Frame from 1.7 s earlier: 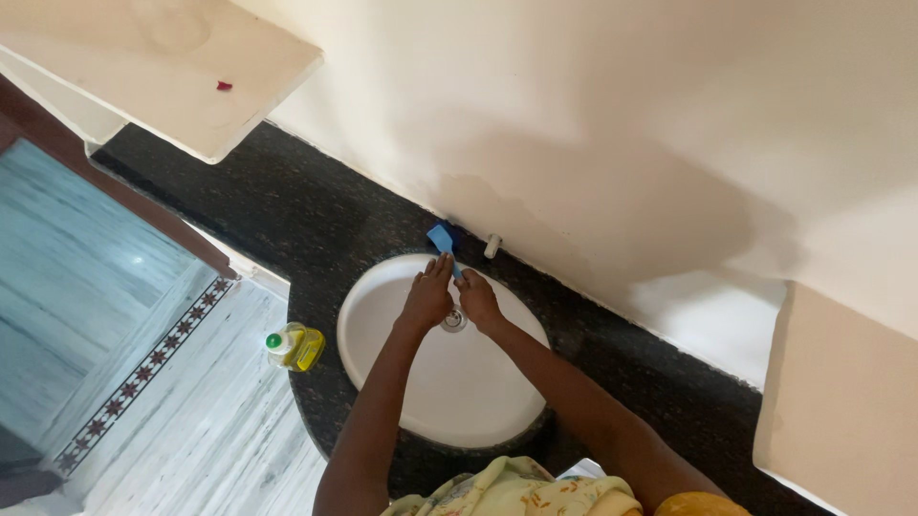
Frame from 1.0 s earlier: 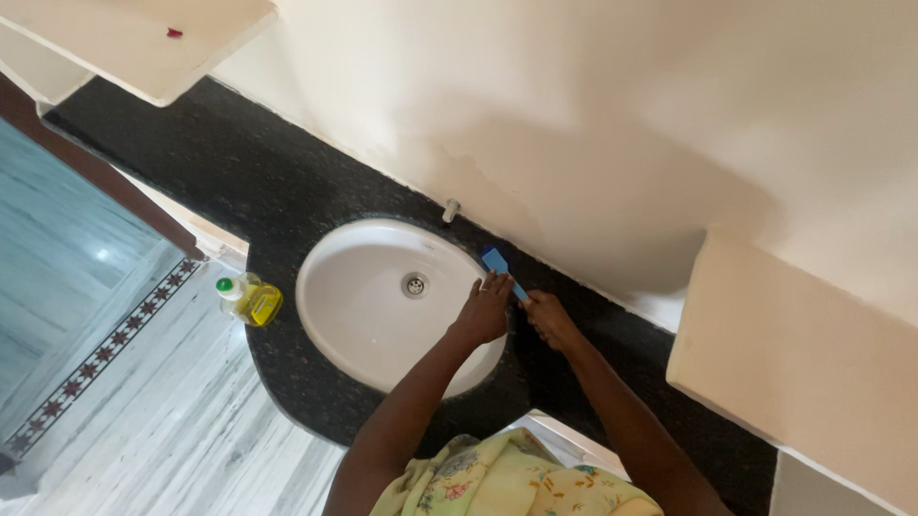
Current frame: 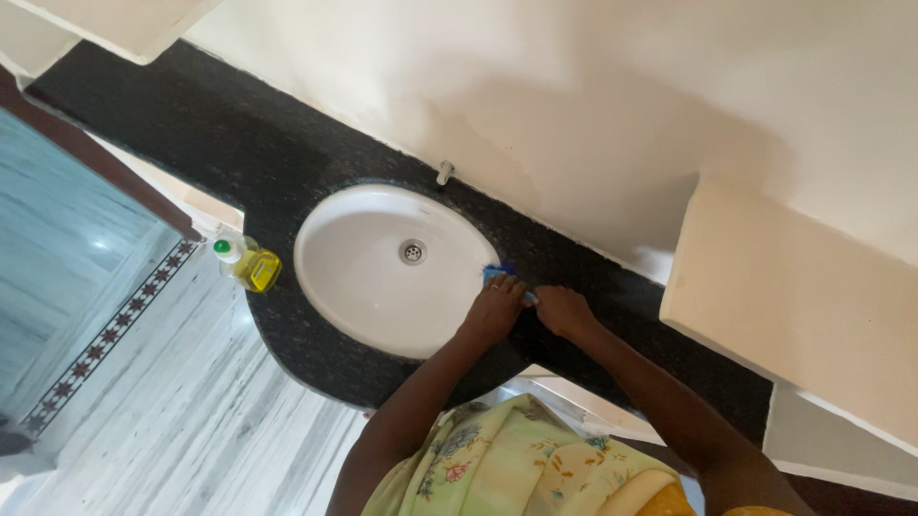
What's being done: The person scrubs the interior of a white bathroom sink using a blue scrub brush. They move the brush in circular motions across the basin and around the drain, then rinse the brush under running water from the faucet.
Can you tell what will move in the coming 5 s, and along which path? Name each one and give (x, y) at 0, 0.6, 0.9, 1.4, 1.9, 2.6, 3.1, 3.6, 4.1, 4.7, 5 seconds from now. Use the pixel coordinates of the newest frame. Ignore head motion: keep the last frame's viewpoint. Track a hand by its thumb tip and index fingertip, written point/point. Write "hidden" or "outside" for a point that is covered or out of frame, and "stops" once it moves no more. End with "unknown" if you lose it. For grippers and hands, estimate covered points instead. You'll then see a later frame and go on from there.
blue scrub brush: (505, 281) (464, 345) (448, 344) (332, 306) (366, 221) (355, 261) (447, 295) (347, 219) (415, 316) (441, 311) (410, 288)
left hand: (524, 303)/(521, 285) (489, 356)/(483, 350) (472, 355)/(469, 342) (364, 343)/(348, 307) (381, 267)/(380, 235) (395, 292)/(377, 283) (414, 320)/(410, 309) (407, 331)/(407, 316) (389, 324)/(383, 300) (384, 339)/(380, 311) (382, 353)/(383, 317)
right hand: (537, 303)/(541, 304) (503, 345)/(502, 353) (490, 343)/(495, 354) (373, 314)/(380, 326) (397, 257)/(398, 259) (378, 296)/(379, 286) (458, 288)/(463, 290) (393, 212)/(398, 214) (442, 318)/(447, 319) (449, 339)/(451, 338) (427, 307)/(429, 307)

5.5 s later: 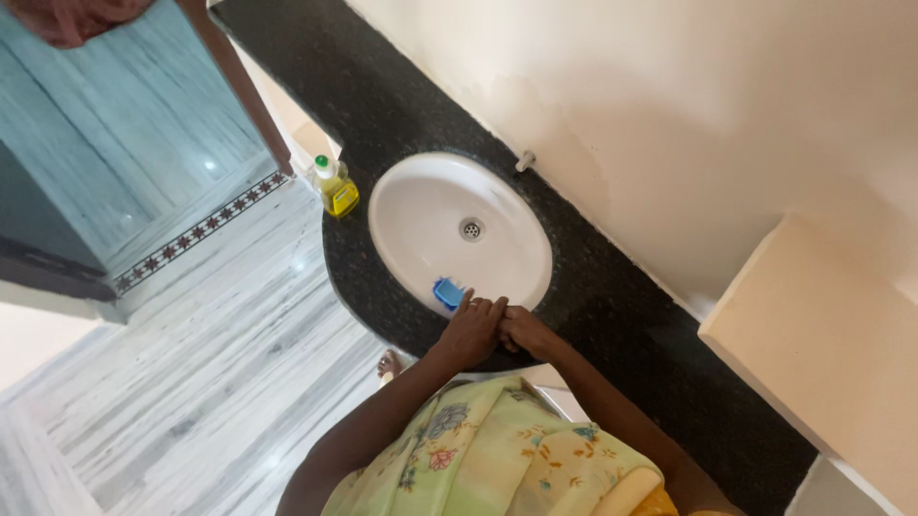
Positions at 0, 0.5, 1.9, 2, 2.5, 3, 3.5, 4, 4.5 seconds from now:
blue scrub brush: (455, 298) (440, 295) (389, 236) (386, 217) (482, 188) (507, 297) (470, 286) (411, 230) (413, 207)
left hand: (496, 333)/(502, 300) (482, 320)/(484, 304) (418, 267)/(418, 239) (410, 262)/(403, 227) (432, 286)/(436, 261) (507, 316)/(498, 312) (453, 301)/(456, 296) (409, 244)/(409, 244) (411, 225)/(406, 226)
right hand: (496, 324)/(495, 330) (481, 314)/(477, 321) (423, 256)/(422, 269) (416, 238)/(417, 250) (495, 209)/(500, 213) (520, 316)/(521, 318) (458, 325)/(457, 314) stops

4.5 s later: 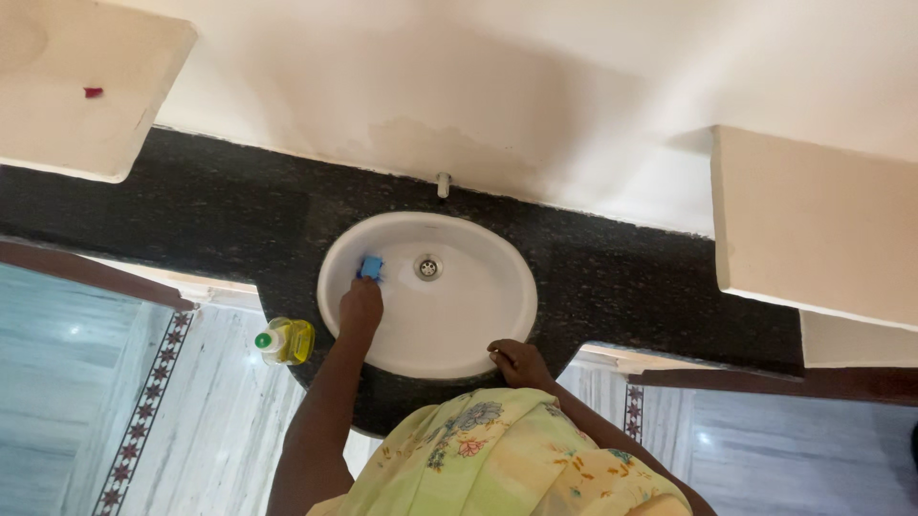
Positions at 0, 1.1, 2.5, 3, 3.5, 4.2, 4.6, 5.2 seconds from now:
blue scrub brush: (369, 271) (428, 289) (466, 314) (522, 315) (511, 321) (521, 321) (527, 321) (387, 304)
left hand: (378, 289)/(373, 292) (410, 308)/(420, 291) (449, 330)/(460, 318) (516, 347)/(513, 320) (519, 353)/(517, 351) (516, 332)/(513, 315) (527, 342)/(519, 314) (460, 357)/(451, 328)
right hand: (493, 355)/(492, 349) (491, 356)/(490, 351) (537, 370)/(536, 365) (518, 337)/(513, 336) (523, 320)/(521, 318) (526, 318)/(528, 320) (541, 314)/(550, 319) (416, 296)/(424, 307)

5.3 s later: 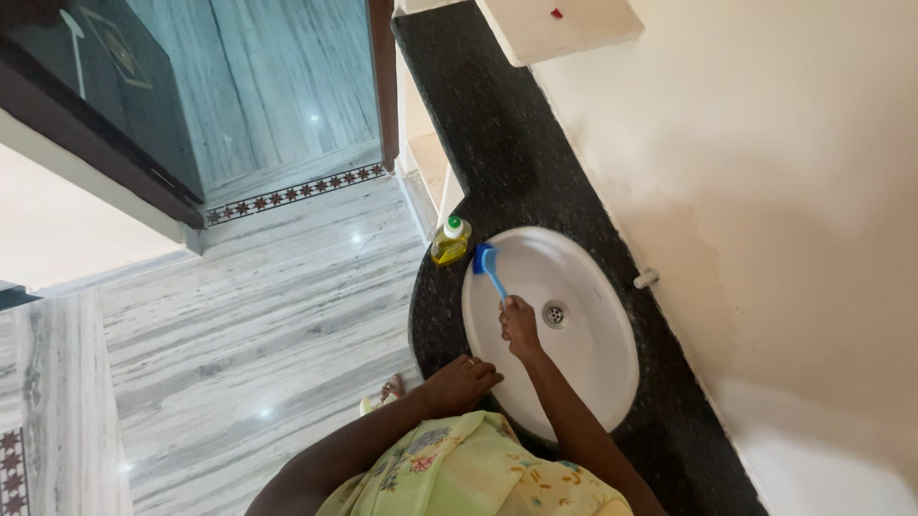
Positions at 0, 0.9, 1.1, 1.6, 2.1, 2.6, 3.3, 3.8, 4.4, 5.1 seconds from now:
blue scrub brush: (492, 272) (578, 291) (524, 286) (542, 292) (501, 332) (536, 289) (564, 347) (555, 369) (520, 287) (476, 341)
left hand: (482, 396)/(500, 376) (480, 395)/(491, 378) (480, 396)/(488, 380) (477, 396)/(482, 384) (478, 399)/(482, 386) (481, 398)/(482, 387) (472, 382)/(476, 371) (506, 406)/(512, 374) (526, 307)/(518, 310) (506, 386)/(501, 374)
right hand: (510, 299)/(503, 310) (568, 316)/(565, 316) (529, 310)/(529, 314) (551, 325)/(553, 326) (518, 358)/(520, 364) (551, 316)/(554, 317) (560, 371)/(561, 374) (555, 393)/(554, 395) (512, 327)/(519, 323) (497, 390)/(496, 400)

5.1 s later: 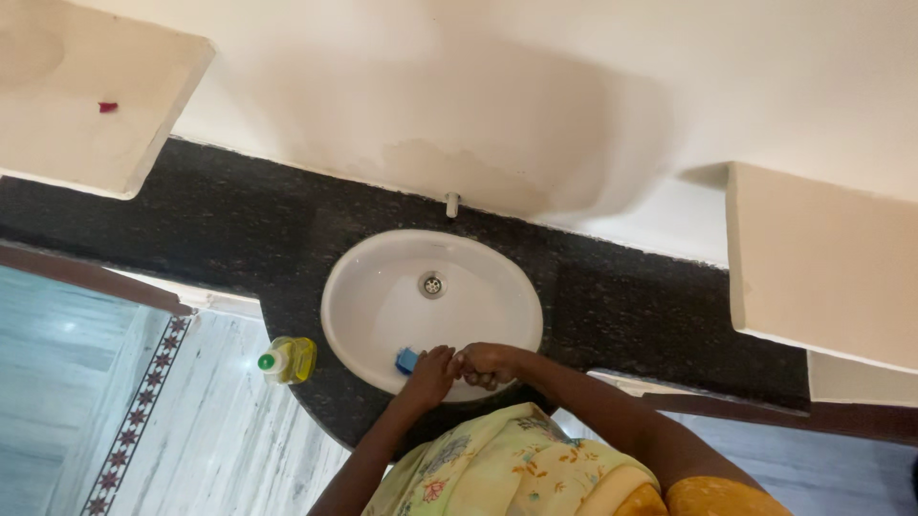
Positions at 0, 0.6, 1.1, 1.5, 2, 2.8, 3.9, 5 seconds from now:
blue scrub brush: (412, 361) (493, 268) (463, 390) (512, 342) (534, 315) (532, 337) (447, 373) (407, 254)
left hand: (464, 360)/(454, 354) (516, 362)/(504, 330) (523, 430)/(516, 403) (552, 381)/(554, 354) (533, 402)/(537, 357) (516, 387)/(517, 346) (504, 388)/(470, 361) (418, 378)/(411, 353)
right hand: (464, 367)/(471, 373) (525, 280)/(529, 279) (509, 406)/(505, 409) (549, 371)/(552, 371) (566, 326)/(569, 327) (560, 346)/(560, 342) (484, 360)/(494, 366) (423, 277)/(426, 277)

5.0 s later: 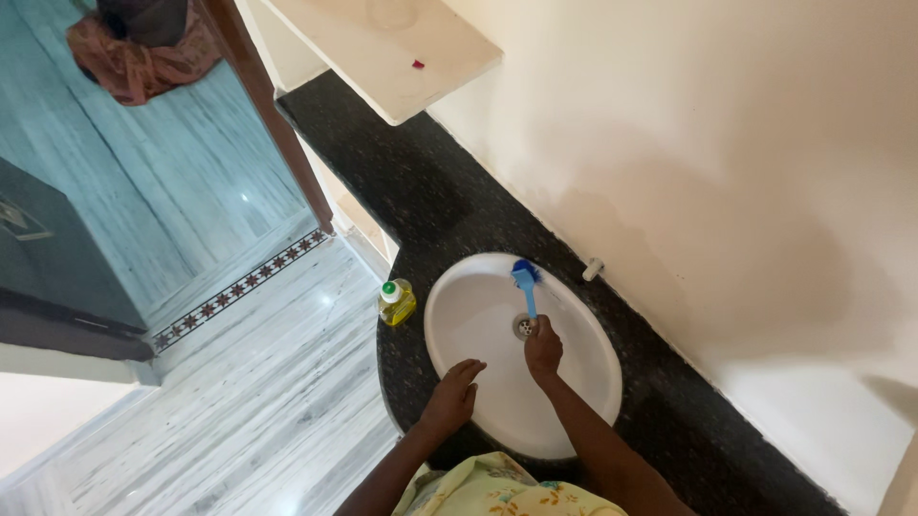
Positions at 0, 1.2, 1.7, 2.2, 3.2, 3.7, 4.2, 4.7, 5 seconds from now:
blue scrub brush: (528, 288) (541, 345) (583, 369) (503, 282) (569, 392) (587, 388) (608, 399) (565, 430) (612, 392)
left hand: (472, 386)/(481, 362) (496, 376)/(492, 357) (577, 410)/(567, 376) (517, 320)/(508, 295) (562, 422)/(561, 396) (567, 401)/(574, 387) (584, 420)/(595, 400) (543, 431)/(558, 423) (601, 424)/(603, 392)
right hand: (528, 315)/(529, 317) (548, 368)/(551, 374) (565, 401)/(564, 394) (513, 323)/(515, 313) (572, 465)/(565, 448) (628, 475)/(618, 460) (625, 480)/(616, 466) (625, 484)/(615, 470) (616, 462)/(611, 436)

